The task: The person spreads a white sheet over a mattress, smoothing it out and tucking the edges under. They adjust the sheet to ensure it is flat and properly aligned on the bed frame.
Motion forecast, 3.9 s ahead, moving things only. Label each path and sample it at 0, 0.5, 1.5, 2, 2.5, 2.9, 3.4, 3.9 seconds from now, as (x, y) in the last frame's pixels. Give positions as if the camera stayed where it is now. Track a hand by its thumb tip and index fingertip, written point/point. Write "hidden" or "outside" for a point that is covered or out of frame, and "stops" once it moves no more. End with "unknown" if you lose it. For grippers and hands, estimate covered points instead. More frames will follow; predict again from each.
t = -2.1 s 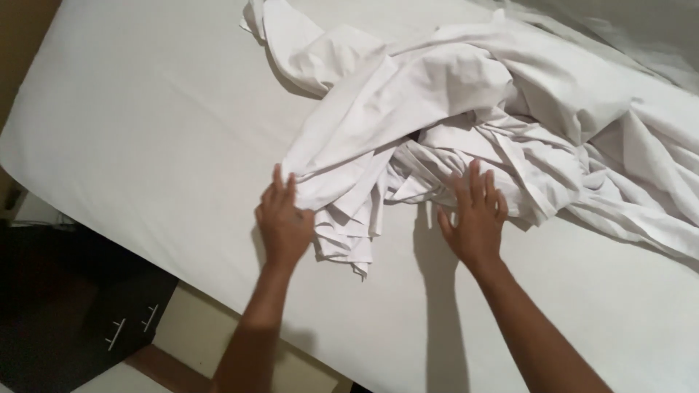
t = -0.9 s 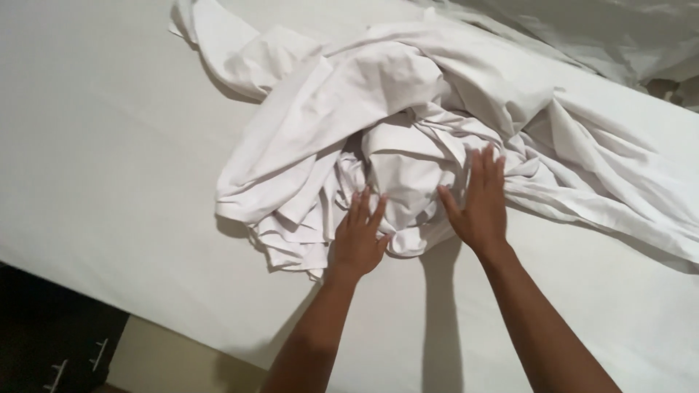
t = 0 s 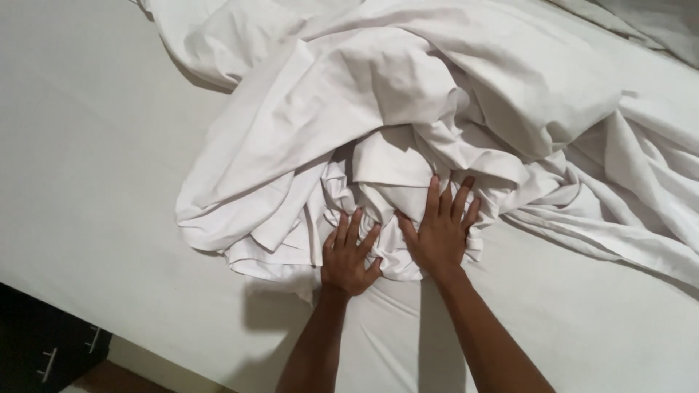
white bed sheet: (410, 136) (403, 134) (433, 162) (419, 221) (360, 237) (324, 207) (332, 139) (354, 122)
left hand: (379, 259)/(376, 223) (376, 253)/(370, 220) (420, 277)/(405, 228) (355, 259)/(362, 239) (382, 337)/(381, 318) (295, 241)/(296, 215) (175, 166)/(170, 127) (317, 190)/(312, 148)
right hand: (398, 218)/(437, 179) (434, 196)/(453, 169) (442, 306)/(436, 290) (472, 388)/(466, 374) (387, 342)/(412, 285) (360, 293)/(351, 269) (397, 198)/(414, 155) (338, 194)/(317, 155)

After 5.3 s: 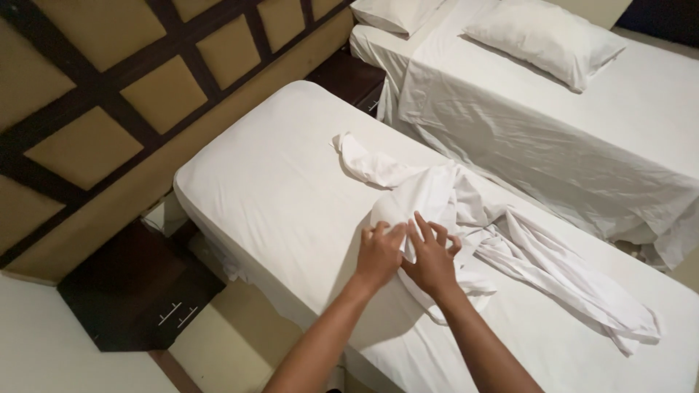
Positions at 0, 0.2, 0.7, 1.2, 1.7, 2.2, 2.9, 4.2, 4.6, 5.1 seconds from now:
white bed sheet: (459, 224) (447, 214) (439, 200) (428, 183) (432, 175) (428, 166) (395, 142) (353, 149) (343, 144) (348, 146)
left hand: (396, 245)/(403, 226) (381, 239)/(386, 223) (308, 205)/(313, 186) (315, 189)/(320, 174) (301, 176)/(308, 169) (290, 157)/(296, 144) (277, 142)/(277, 125) (294, 135)/(305, 129) (289, 137)/(297, 132) (297, 137)/(303, 132)
right hand: (402, 260)/(410, 225) (408, 242)/(401, 230) (392, 234)/(386, 223) (324, 205)/(325, 171) (328, 183)/(322, 172) (342, 162)/(341, 146) (311, 131)/(303, 121) (313, 167)/(315, 152) (286, 149)/(299, 134) (287, 151)/(289, 145)

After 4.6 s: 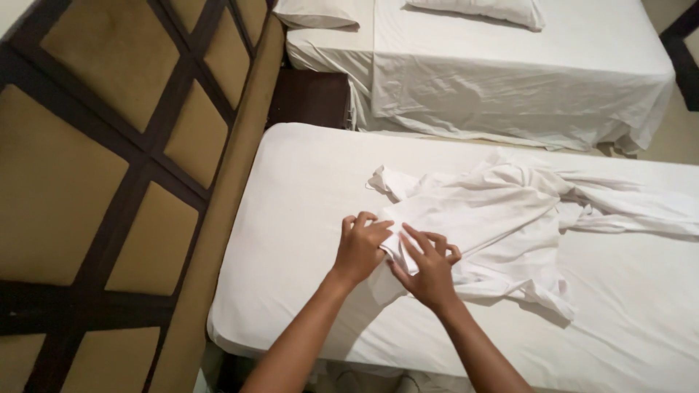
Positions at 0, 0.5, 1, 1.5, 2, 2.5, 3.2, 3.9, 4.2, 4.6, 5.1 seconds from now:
white bed sheet: (491, 224) (485, 220) (497, 224) (503, 229) (494, 229) (496, 227) (509, 240) (525, 232) (513, 239) (529, 241) (529, 235)
left hand: (379, 245)/(390, 234) (364, 231)/(369, 222) (386, 254)/(393, 248) (421, 265)/(421, 245) (406, 232)/(415, 222) (431, 255)/(434, 241) (375, 212)/(375, 201) (437, 246)/(448, 231) (404, 227)/(412, 215) (457, 234)/(468, 222) (465, 252)/(471, 238)
right hand: (393, 264)/(400, 236) (407, 270)/(405, 261) (403, 261)/(396, 249) (453, 276)/(436, 262) (486, 299)/(467, 279) (444, 265)/(440, 253) (517, 286)/(512, 278) (487, 273)/(482, 261) (540, 282)/(533, 271) (499, 298)/(525, 265) (506, 279)/(501, 266)

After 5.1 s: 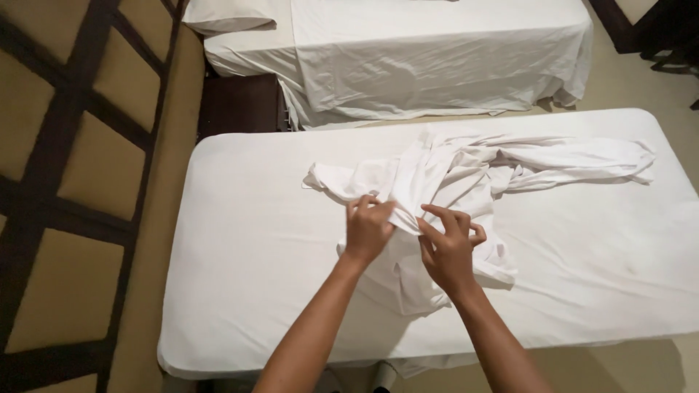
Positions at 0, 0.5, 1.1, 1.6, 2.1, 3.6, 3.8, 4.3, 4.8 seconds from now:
white bed sheet: (442, 191) (427, 205) (444, 190) (420, 197) (413, 181) (389, 160) (387, 157) (376, 153) (363, 161)
left hand: (391, 219)/(395, 204) (313, 205)/(315, 190) (387, 223)/(388, 204) (305, 215)/(305, 203) (250, 200)/(250, 188) (270, 215)/(262, 188) (270, 208)/(273, 198) (181, 219)/(182, 210) (247, 213)/(233, 197)
right hand: (425, 236)/(416, 225) (448, 242)/(439, 230) (412, 235)/(406, 226) (440, 221)/(434, 213) (393, 217)/(387, 210) (281, 208)/(273, 201) (286, 210)/(280, 204) (321, 197)/(315, 185) (272, 209)/(259, 197)

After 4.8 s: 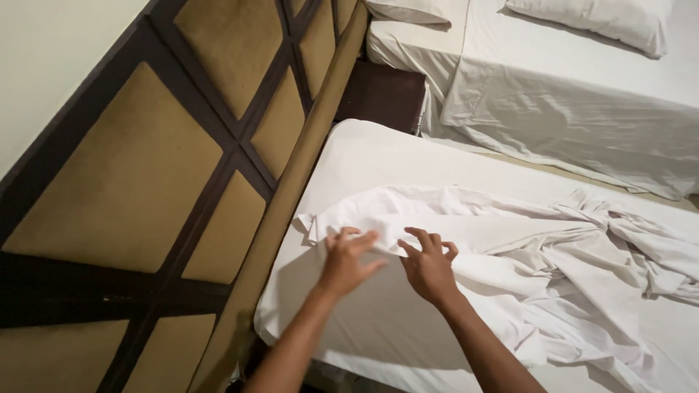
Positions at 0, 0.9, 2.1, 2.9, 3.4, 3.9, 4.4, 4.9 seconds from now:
white bed sheet: (535, 262) (534, 256) (531, 259) (527, 253) (514, 252) (481, 254) (440, 248) (432, 250)
left hand: (382, 257)/(374, 235) (335, 223)/(331, 215) (381, 245)/(385, 231) (368, 252)/(356, 220) (329, 242)/(334, 233) (224, 260)/(224, 252) (186, 279)/(182, 271) (243, 285)/(224, 264)
right hand: (406, 262)/(398, 244) (412, 247)/(406, 238) (392, 250)/(395, 224) (401, 252)/(392, 242) (387, 255)/(387, 246) (334, 274)/(327, 267) (247, 305)/(244, 296) (294, 284)/(290, 264)

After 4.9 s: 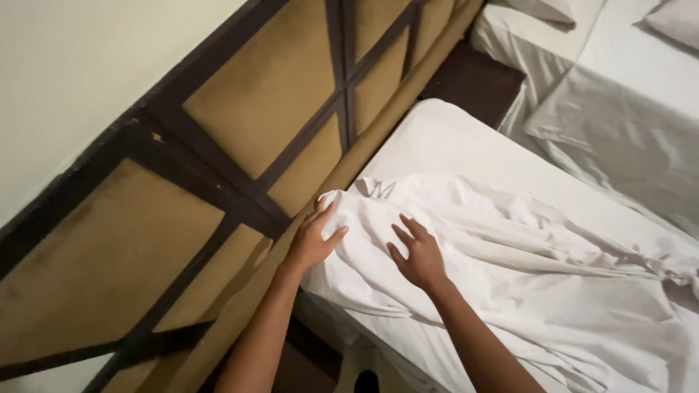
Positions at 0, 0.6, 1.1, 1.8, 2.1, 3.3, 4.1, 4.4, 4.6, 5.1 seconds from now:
white bed sheet: (502, 273) (522, 287) (522, 287) (522, 287) (522, 287) (522, 287) (598, 306) (602, 311) (605, 311) (638, 309)
left hand: (345, 229)/(333, 204) (446, 263)/(440, 220) (521, 337)/(529, 291) outside/(622, 372) outside/(647, 382) outside outside outside outside outside
right hand: (391, 246)/(393, 227) (535, 309)/(558, 288) outside outside outside outside outside outside outside outside

